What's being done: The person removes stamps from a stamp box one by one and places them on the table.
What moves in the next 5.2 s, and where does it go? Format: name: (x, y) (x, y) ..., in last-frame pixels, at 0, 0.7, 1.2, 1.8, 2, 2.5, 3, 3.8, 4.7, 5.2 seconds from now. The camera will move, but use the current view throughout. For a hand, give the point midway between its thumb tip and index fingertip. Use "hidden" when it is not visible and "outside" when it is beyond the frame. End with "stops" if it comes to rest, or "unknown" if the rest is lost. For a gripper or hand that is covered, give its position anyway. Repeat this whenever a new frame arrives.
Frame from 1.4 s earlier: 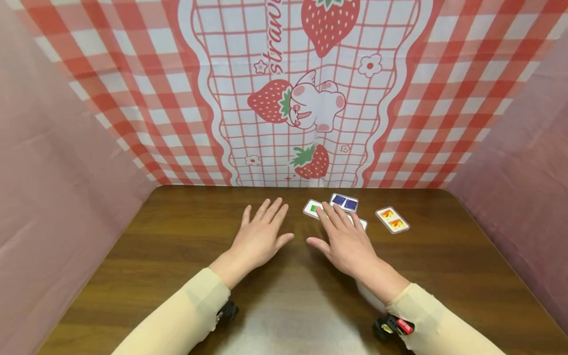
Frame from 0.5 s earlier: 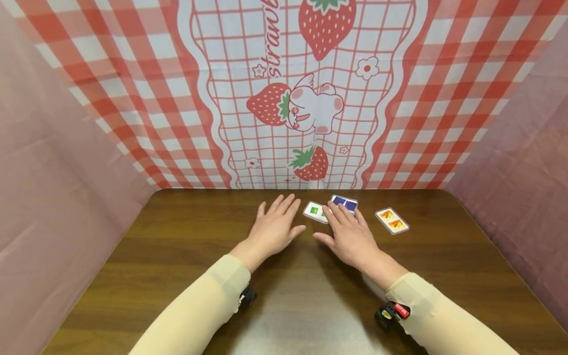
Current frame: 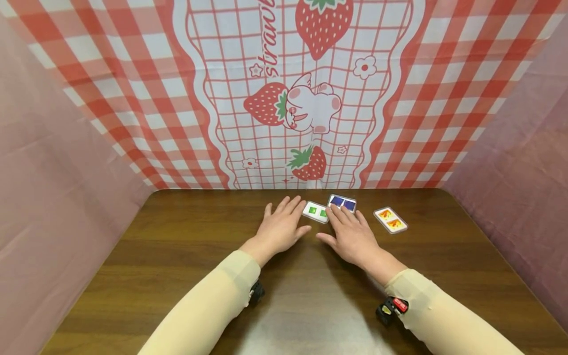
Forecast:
white stamp box base: (316, 212) (317, 212) (317, 212) (317, 212) (315, 213) (311, 218) (305, 223) (300, 233) (296, 239) (297, 240)
clear plastic lid: (316, 211) (317, 212) (317, 212) (317, 212) (315, 213) (311, 217) (305, 223) (300, 232) (296, 239) (297, 239)
green stamp: (323, 213) (324, 214) (323, 214) (323, 214) (321, 214) (317, 218) (312, 223) (307, 231) (304, 238) (305, 239)
green stamp: (312, 210) (313, 211) (312, 211) (312, 211) (310, 212) (305, 217) (299, 223) (295, 232) (292, 239) (292, 240)
right hand: (326, 221) (328, 224) (326, 224) (325, 226) (324, 227) (321, 231) (317, 238) (314, 247) (312, 254) (313, 245)

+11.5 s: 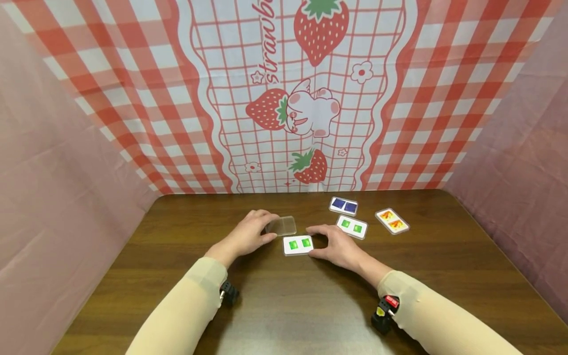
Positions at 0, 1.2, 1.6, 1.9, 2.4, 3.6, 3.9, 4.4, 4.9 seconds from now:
clear plastic lid: (281, 226) (265, 221) stops
left hand: (284, 226) (267, 220) (266, 221) (266, 221) (265, 221) (286, 235) (288, 239) (289, 244) (290, 246)

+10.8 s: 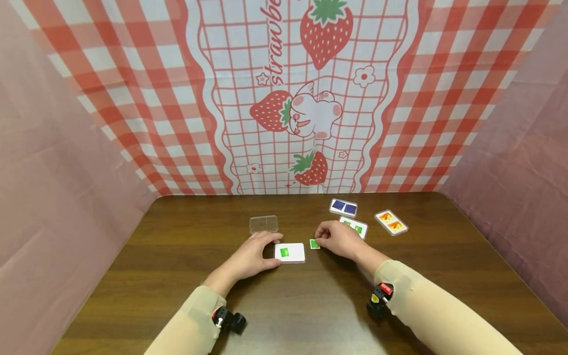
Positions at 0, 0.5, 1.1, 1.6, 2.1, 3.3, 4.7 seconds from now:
green stamp: (285, 252) (284, 252) (284, 253) (285, 253) (286, 253) (288, 247) (325, 237)
right hand: (322, 239) (317, 235) (298, 242) (295, 247) (293, 249) (293, 245) (331, 232)

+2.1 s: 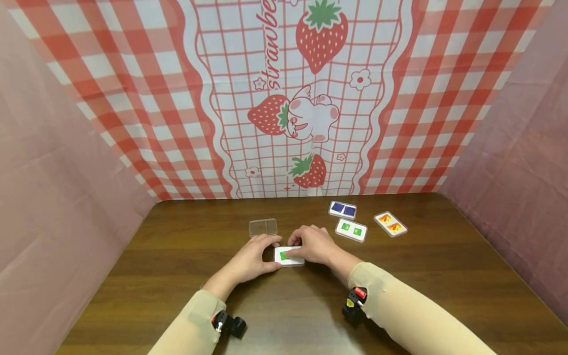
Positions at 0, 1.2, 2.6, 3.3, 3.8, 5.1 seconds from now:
green stamp: (285, 255) (288, 250) (324, 239) (330, 244) (330, 245) hidden
left hand: (287, 250) (287, 249) (287, 249) (287, 249) (287, 249) (275, 232)
right hand: (292, 251) (293, 247) (330, 234) (336, 240) (335, 241) (309, 248)

